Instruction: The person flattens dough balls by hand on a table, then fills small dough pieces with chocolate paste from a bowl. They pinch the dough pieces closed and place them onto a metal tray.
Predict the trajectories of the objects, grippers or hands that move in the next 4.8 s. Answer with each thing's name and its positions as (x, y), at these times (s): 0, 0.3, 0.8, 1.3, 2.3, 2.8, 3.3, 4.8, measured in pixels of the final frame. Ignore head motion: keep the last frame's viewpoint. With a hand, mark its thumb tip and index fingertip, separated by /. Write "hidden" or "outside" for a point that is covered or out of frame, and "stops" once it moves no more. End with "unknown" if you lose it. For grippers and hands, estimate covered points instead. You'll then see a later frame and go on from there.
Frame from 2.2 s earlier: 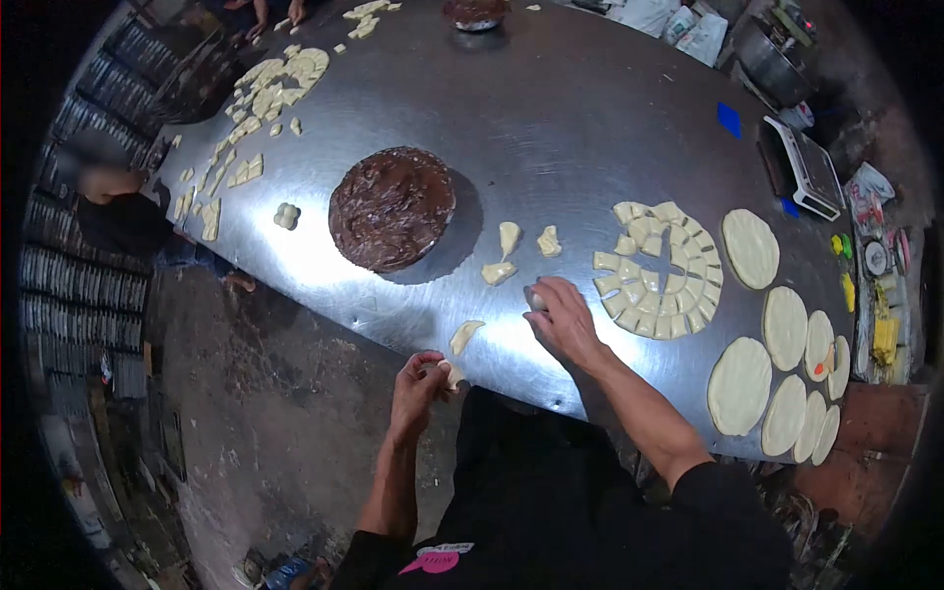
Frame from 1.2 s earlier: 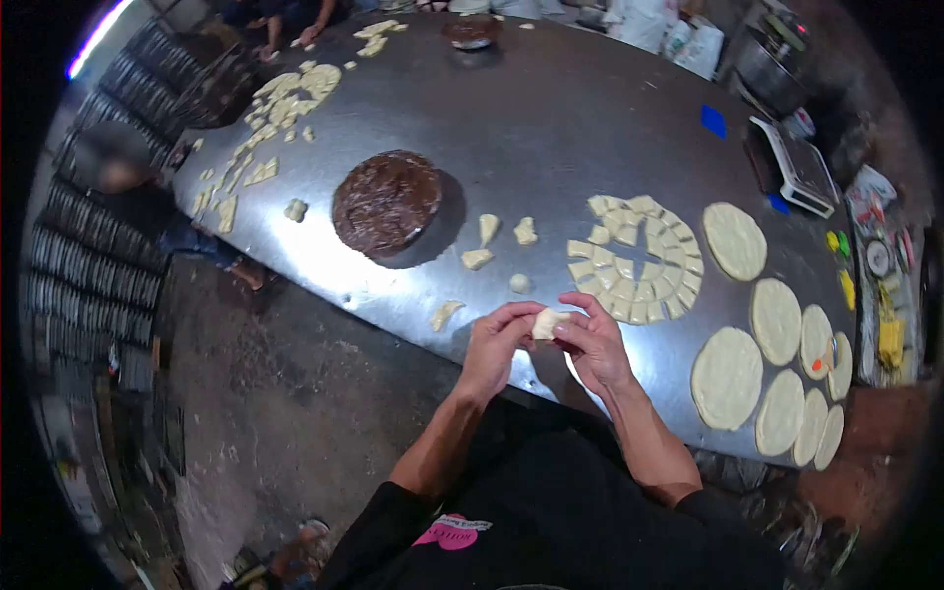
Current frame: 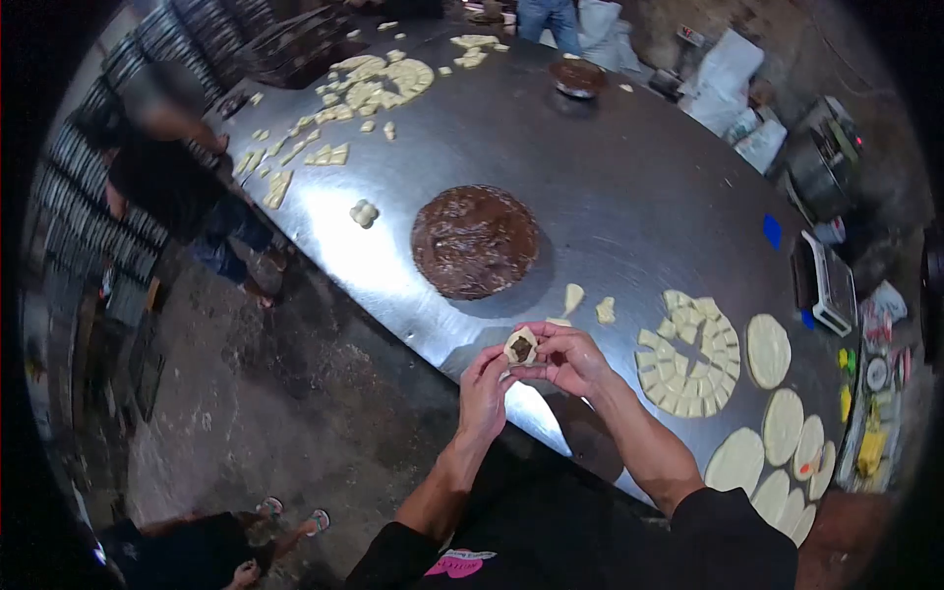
small dough piece: (521, 348) (553, 373) (527, 380) (557, 403) hidden hidden (632, 422) hidden
small dough piece: (515, 374) (515, 374) (515, 374) (515, 374) (530, 381) (530, 398) (541, 396) (592, 376)
left hand: (501, 355)/(510, 347) (550, 389)/(551, 375) (518, 386)/(526, 367) (563, 395)/(574, 384) (527, 385)/(522, 383) (530, 399)/(526, 387) (538, 395)/(547, 387) (578, 387)/(581, 369)
right hand: (539, 351)/(520, 328) (575, 395)/(575, 362) (545, 378)/(543, 365) (579, 399)/(580, 386) (649, 417)/(652, 414) (626, 456)/(627, 452) (634, 426)/(646, 408) (609, 379)/(609, 351)

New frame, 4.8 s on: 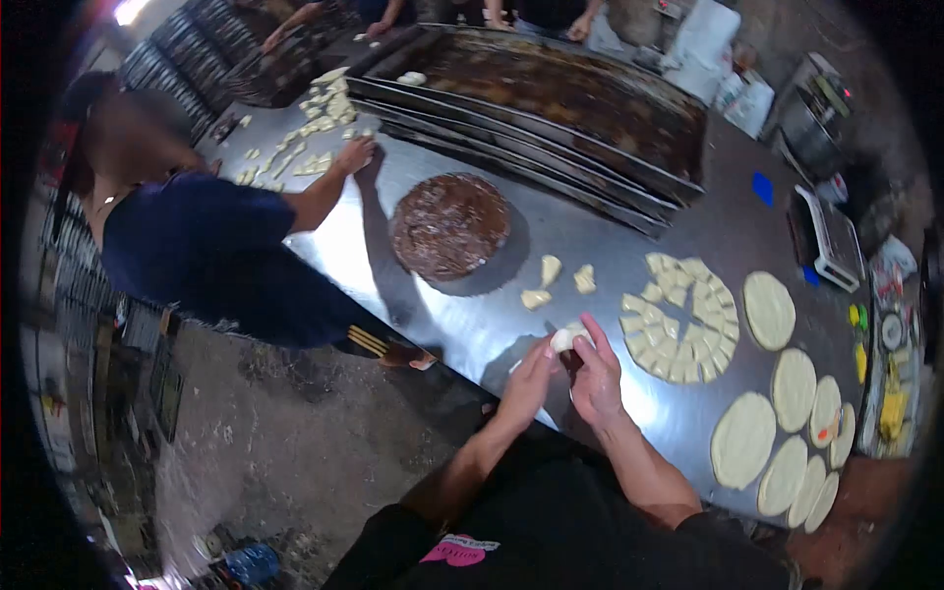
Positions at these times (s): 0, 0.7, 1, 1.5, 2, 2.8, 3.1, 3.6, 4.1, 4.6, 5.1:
small dough piece: (563, 339) (445, 262) (478, 291) (536, 336) (500, 306) (626, 401) (619, 385) (608, 358) (596, 331) (573, 312) (573, 312)
small dough piece: (535, 298) (535, 298) (535, 298) (535, 298) (535, 298) (535, 298) (544, 301) (545, 338) (537, 362) (568, 345) (565, 336)
left hand: (550, 351)/(554, 335) (438, 328)/(442, 317) (455, 296)/(464, 294) (531, 340)/(528, 327) (489, 307)/(496, 292) (558, 334)/(557, 315) (539, 308)/(534, 303) (530, 330)/(536, 313) (538, 365)/(535, 355) (565, 347)/(564, 336) (551, 346)/(558, 330)
right hand: (576, 339)/(579, 314) (457, 266)/(438, 247) (481, 289)/(467, 269) (559, 346)/(554, 320) (505, 301)/(504, 287) (629, 421)/(629, 415) (611, 403)/(612, 400) (639, 386)/(641, 385) (595, 329)/(609, 306) (568, 350)/(568, 332) (578, 338)/(577, 316)

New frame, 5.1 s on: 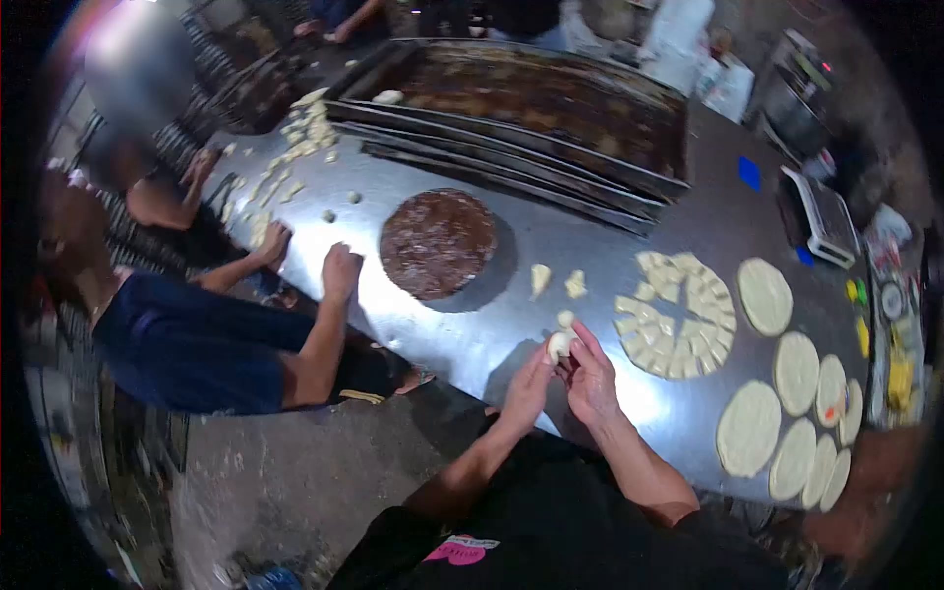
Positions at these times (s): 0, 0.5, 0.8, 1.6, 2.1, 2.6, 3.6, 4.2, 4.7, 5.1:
small dough ball: (568, 336) (568, 336) (568, 336) (568, 336) (568, 336) (568, 336) (568, 336) (569, 337) (583, 369) (579, 367)
small dough piece: (587, 338) (587, 338) (587, 338) (587, 338) (587, 338) (587, 338) (587, 338) (592, 358) (596, 376) hidden
small dough piece: (566, 319) (566, 319) (566, 319) (566, 319) (566, 319) (566, 319) (566, 319) (567, 321) (586, 356) (585, 357)
small dough piece: (559, 345) (429, 269) (448, 296) (505, 365) (463, 333) (624, 386) hidden (583, 323) (596, 362) hidden
left hand: (545, 356)/(551, 340) (439, 362)/(437, 346) (446, 341)/(450, 329) (496, 362)/(500, 347) (452, 330)/(465, 317) (575, 401)/(577, 387) (543, 350)/(537, 337) (566, 334)/(573, 286) (585, 372)/(602, 324) (458, 386)/(456, 363)
right hand: (571, 347)/(570, 325) (437, 284)/(414, 273) (451, 293)/(441, 278) (509, 354)/(509, 346) (467, 327)/(465, 318) (627, 397)/(629, 394) (604, 405)/(604, 400) (582, 331)/(587, 293) (588, 381)/(599, 337) (571, 374)/(577, 335)

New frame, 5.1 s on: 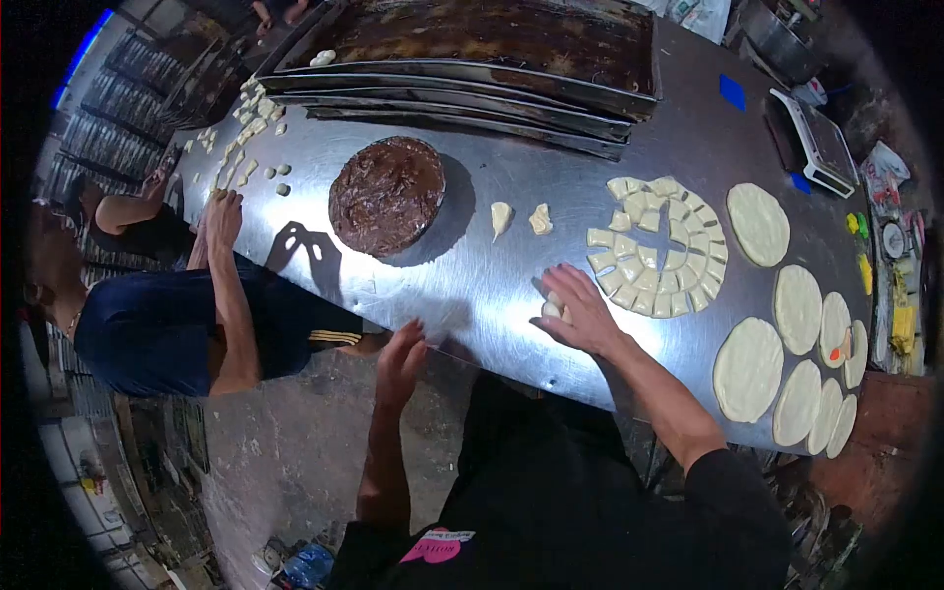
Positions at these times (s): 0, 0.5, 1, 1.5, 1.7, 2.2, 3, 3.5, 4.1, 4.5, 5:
small dough ball: (550, 311) (558, 312) (596, 67) (590, 76) stops
small dough piece: (556, 299) (561, 301) (600, 60) (594, 66) stops
small dough piece: (500, 217) (500, 217) (500, 217) (501, 213) (513, 231) (548, 289) (442, 237) (416, 238) (455, 286) (428, 304) (401, 274)
left hand: (420, 345)/(416, 320) (444, 356)/(444, 340) (412, 324)/(413, 311) (491, 217)/(495, 192) (488, 229)/(494, 219) (541, 292)/(547, 275) (444, 297)/(428, 268) (403, 287)/(410, 274) (440, 297)/(441, 285) (409, 298)/(416, 281) (394, 279)/(408, 261)
right hand: (540, 321)/(544, 276) (562, 333)/(544, 313) (588, 67)/(596, 59) (546, 77)/(558, 61) (562, 256)/(565, 241) (558, 289)/(560, 274) (431, 243)/(437, 211) (410, 236)/(397, 226) (467, 296)/(455, 257) (418, 288)/(415, 276) (392, 264)/(391, 254)

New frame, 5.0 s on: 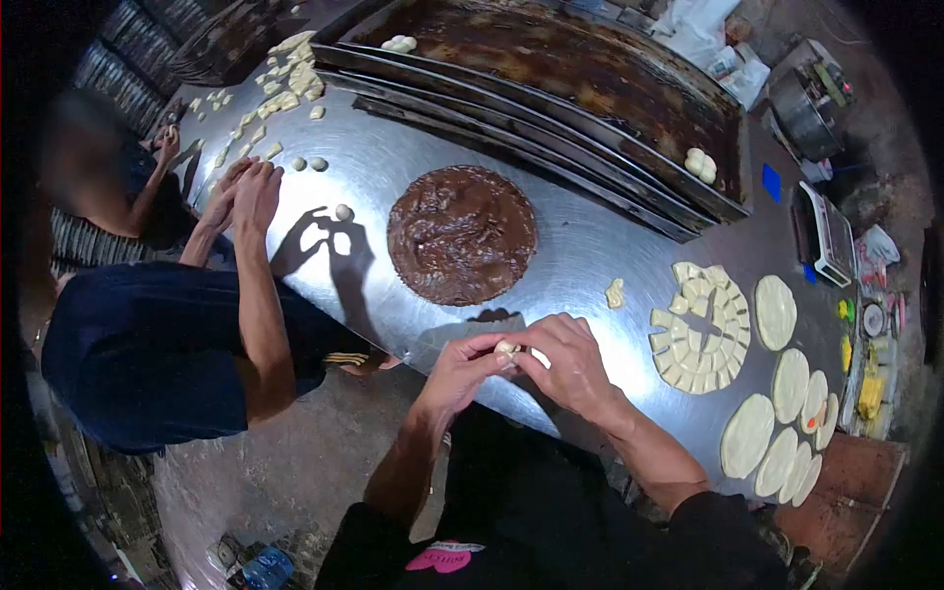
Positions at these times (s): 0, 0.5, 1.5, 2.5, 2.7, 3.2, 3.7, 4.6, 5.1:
small dough piece: (507, 351) (662, 404) hidden (579, 316) stops
small dough piece: (615, 294) (615, 294) (593, 376) (523, 369) (579, 371) (619, 378) (482, 277) (571, 381) (514, 366)
left hand: (503, 358)/(516, 337) (633, 395)/(633, 374) (595, 372)/(606, 368) (521, 367)/(521, 356) (572, 371)/(571, 362) (611, 391)/(609, 370) (481, 397)/(478, 378) (554, 386)/(553, 375) (512, 372)/(509, 353)
right hand: (522, 351)/(524, 342) (668, 420)/(673, 417) (679, 415)/(681, 415) (578, 328)/(578, 307) (580, 375)/(577, 358) (641, 380)/(637, 356) (489, 300)/(469, 280) (589, 396)/(589, 366) (536, 375)/(528, 364)

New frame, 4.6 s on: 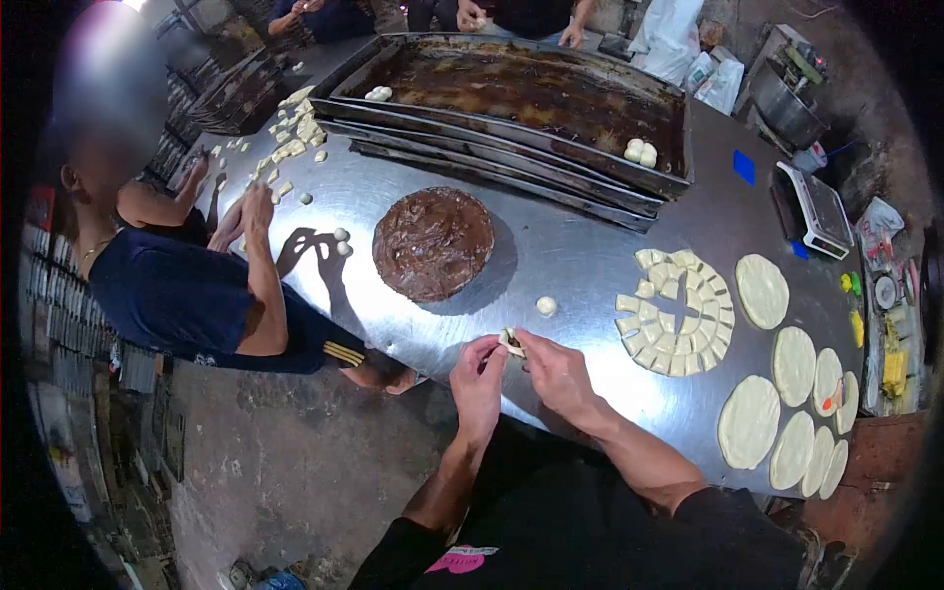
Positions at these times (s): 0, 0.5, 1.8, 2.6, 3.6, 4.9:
small dough piece: (510, 342) (458, 330) (508, 353) (640, 416) hidden (594, 318)
small dough piece: (627, 302) (627, 302) (627, 302) (633, 303) (528, 368) (507, 366)
left hand: (498, 350)/(496, 340) (458, 337)/(457, 322) (504, 354)/(513, 340) (626, 306)/(633, 292) (537, 364)/(532, 349) (510, 362)/(509, 346)
right hand: (527, 354)/(522, 325) (472, 332)/(464, 323) (523, 364)/(524, 355) (639, 445)/(640, 437) (639, 420)/(641, 418) (608, 310)/(592, 299)

